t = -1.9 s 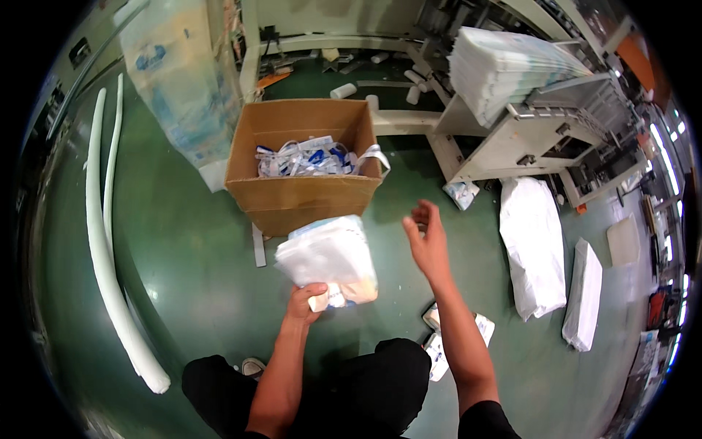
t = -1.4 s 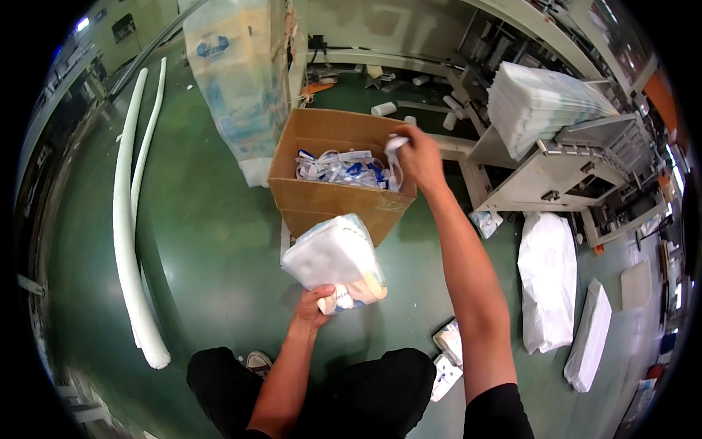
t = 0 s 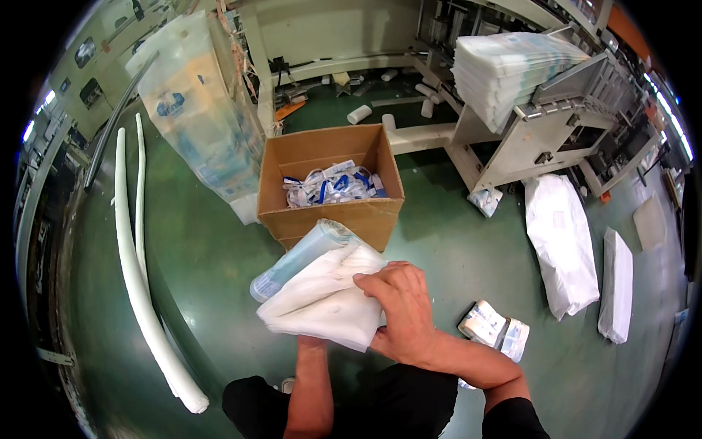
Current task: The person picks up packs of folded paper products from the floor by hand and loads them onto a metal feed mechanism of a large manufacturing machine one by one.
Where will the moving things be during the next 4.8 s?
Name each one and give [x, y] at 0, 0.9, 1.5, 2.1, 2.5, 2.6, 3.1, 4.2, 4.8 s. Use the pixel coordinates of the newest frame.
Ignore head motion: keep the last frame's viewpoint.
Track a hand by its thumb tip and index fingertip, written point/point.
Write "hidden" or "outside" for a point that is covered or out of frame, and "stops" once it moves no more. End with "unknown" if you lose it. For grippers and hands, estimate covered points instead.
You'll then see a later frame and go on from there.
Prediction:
stack of printed plastic bags: [321, 288] [325, 280] [278, 271] [141, 274] [138, 214] [140, 210] [155, 203] [305, 108] [305, 108]
stack of printed plastic bags: [482, 324] [482, 324] hidden hidden hidden hidden hidden [484, 310] [469, 303]
left hand: [325, 300]/[317, 266] [325, 293]/[325, 271] [273, 274]/[259, 239] [129, 235]/[134, 210] [109, 172]/[118, 147] [111, 169]/[119, 143] [121, 152]/[126, 130] [222, 216]/[222, 218] [453, 298]/[446, 281]
right hand: [358, 320]/[359, 279] [363, 317]/[349, 300] [296, 239]/[289, 229] [161, 209]/[164, 181] [150, 131]/[153, 118] [152, 128]/[154, 115] [162, 114]/[164, 102] [488, 319]/[501, 308] [480, 307]/[484, 302]

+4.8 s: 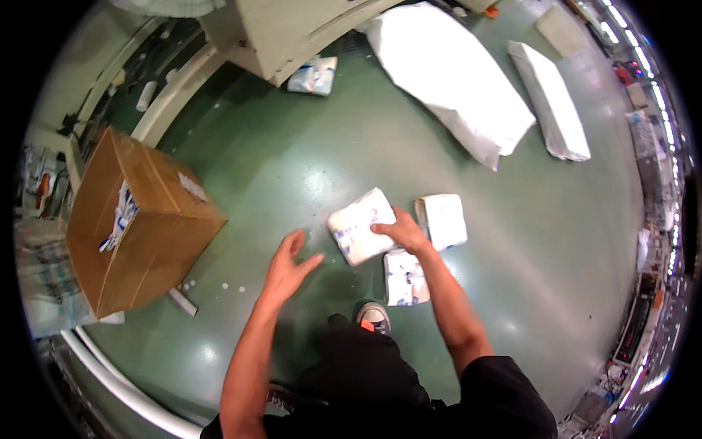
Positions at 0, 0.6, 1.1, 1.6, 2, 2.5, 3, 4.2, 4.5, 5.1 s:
stack of printed plastic bags: [361, 226] [306, 274] [327, 296] [303, 293] [307, 293] [320, 286] [285, 267] [194, 336] [169, 345] [154, 335]
white and blue wrapper strip: hidden hidden hidden hidden hidden [333, 233] [358, 251] [77, 191] [122, 192] [122, 192]
left hand: [319, 255]/[302, 234] [306, 281]/[295, 271] [320, 307]/[302, 281] [307, 299]/[289, 275] [312, 301]/[286, 274] [313, 298]/[307, 274] [282, 287]/[277, 269] [212, 360]/[203, 329] [204, 353]/[196, 318] [200, 342]/[182, 325]
right hand: [375, 228]/[381, 213] [312, 277]/[307, 264] [318, 250]/[312, 241] [308, 291]/[309, 283] [308, 274]/[300, 264] [325, 239]/[325, 237] [363, 255]/[361, 262] [40, 223]/[33, 226] [154, 357]/[136, 329] [189, 348]/[154, 347]

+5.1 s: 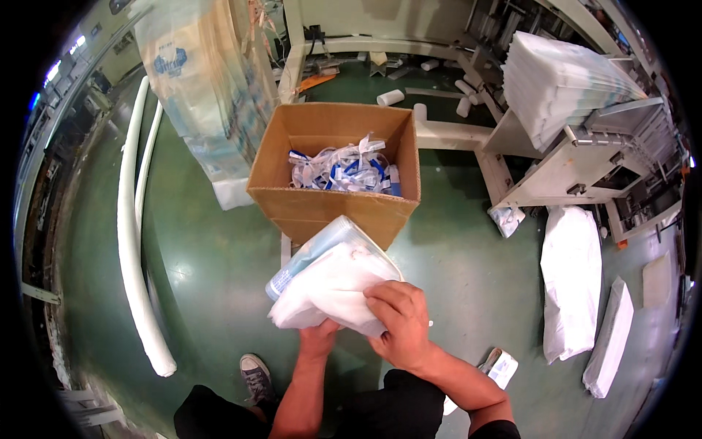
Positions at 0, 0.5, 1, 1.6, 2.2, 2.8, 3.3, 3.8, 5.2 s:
stack of printed plastic bags: [333, 278] [342, 283] [335, 290] [338, 284] [337, 287] [335, 282] [336, 282] [369, 280] [384, 286]
left hand: [339, 313]/[322, 285] [337, 315]/[325, 280] [330, 325]/[317, 284] [333, 322]/[317, 281] [336, 320]/[321, 280] [338, 319]/[325, 281] [345, 321]/[331, 283] [364, 310]/[353, 282] [364, 286]/[363, 250]
right hand: [371, 319]/[368, 296] [368, 327]/[383, 278] [364, 332]/[385, 282] [368, 335]/[379, 314] [359, 329]/[381, 278] [358, 330]/[374, 303] [369, 332]/[376, 292] [389, 315]/[388, 291] [409, 280]/[406, 263]

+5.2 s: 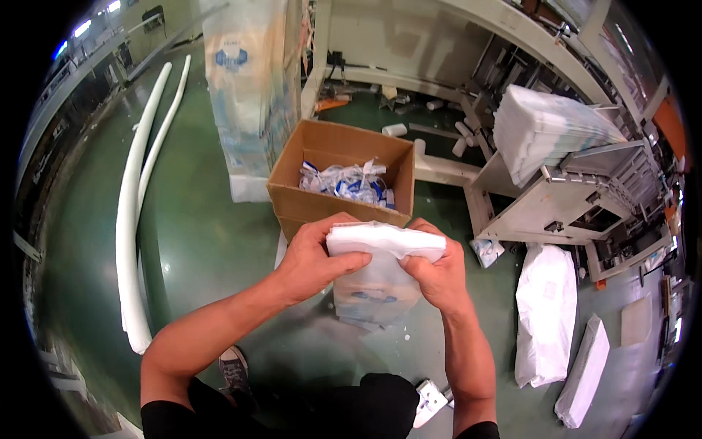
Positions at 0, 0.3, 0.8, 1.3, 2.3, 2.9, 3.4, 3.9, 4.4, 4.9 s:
stack of printed plastic bags: [378, 272] [329, 263] [203, 236] [149, 175] [157, 159] [201, 108] [227, 86] [242, 93] stops
stack of printed plastic bags: [472, 381] [472, 381] [472, 381] [472, 381] [472, 381] [472, 381] [472, 381] [472, 381] [482, 388] [466, 361]
left hand: [369, 259]/[370, 235] [308, 231]/[314, 203] [144, 191]/[160, 151] [105, 142]/[119, 115] [125, 93]/[141, 78] [180, 36]/[192, 32] [203, 20]/[215, 18] unknown
right hand: [402, 260]/[401, 248] [359, 254]/[360, 223] [206, 170]/[214, 141] [134, 114]/[146, 90] [142, 75]/[165, 57] [212, 23]/[225, 19] [239, 11]/[255, 12] [342, 321]/[352, 313] [459, 388]/[479, 389] [459, 379]/[462, 367]

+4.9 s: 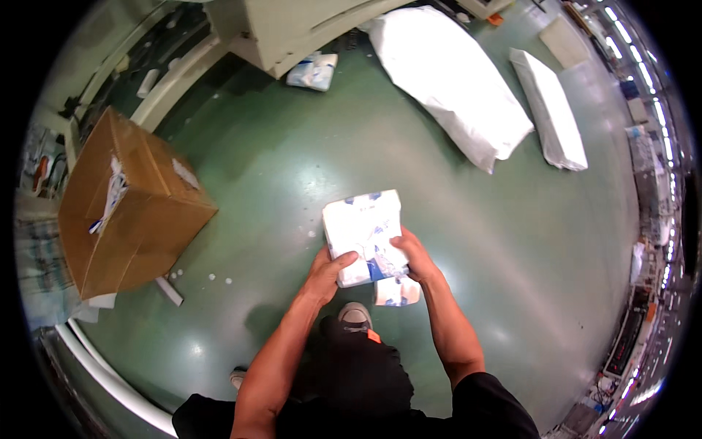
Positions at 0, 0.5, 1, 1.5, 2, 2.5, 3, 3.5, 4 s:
stack of printed plastic bags: [365, 237] [327, 264] [279, 282] [283, 303] [179, 302] [135, 344] [197, 265] [74, 320] hidden
white and blue wrapper strip: [375, 263] [306, 277] [331, 270] [377, 236] [95, 91] [93, 204] stops
left hand: [352, 257]/[349, 240] [305, 268]/[295, 245] [313, 280]/[302, 257] [311, 299]/[296, 265] [235, 287]/[226, 268] [212, 306]/[212, 267] [171, 294]/[195, 220] [215, 278]/[189, 250] [171, 293]/[158, 264]
right hand: [396, 241]/[390, 220] [313, 267]/[312, 258] [312, 262]/[316, 255] [384, 196]/[380, 202] [47, 144]/[44, 158] [189, 256]/[180, 211] [288, 230]/[275, 205] [216, 277]/[210, 186] [191, 318]/[168, 326]

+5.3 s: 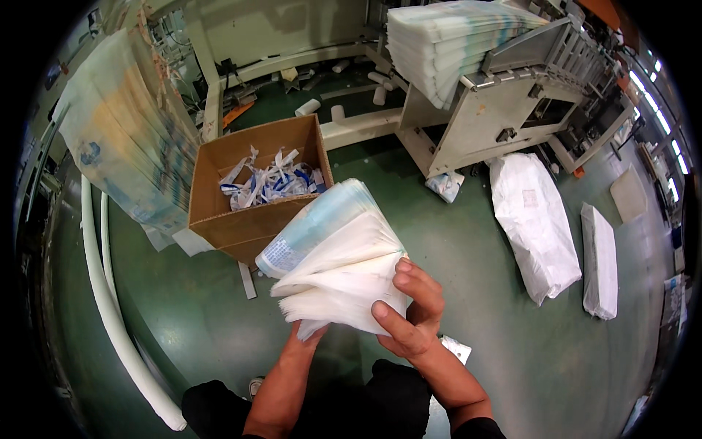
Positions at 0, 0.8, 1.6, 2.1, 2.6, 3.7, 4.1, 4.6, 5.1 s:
stack of printed plastic bags: [335, 261] [343, 257] [338, 261] [329, 246] [249, 276] [108, 233] [111, 209] [137, 168] [148, 160]
left hand: [343, 292]/[333, 268] [355, 290]/[344, 268] [341, 291]/[332, 261] [327, 280]/[317, 246] [189, 241]/[194, 223] [39, 211]/[46, 191] [39, 194]/[49, 165] [78, 109]/[83, 103] unknown
right hand: [371, 307]/[368, 307] [378, 298]/[387, 302] [365, 306]/[362, 287] [345, 263]/[346, 248] [223, 219]/[220, 209] [54, 183]/[63, 164] [62, 156]/[71, 138] [107, 84]/[115, 74] [391, 310]/[412, 296]

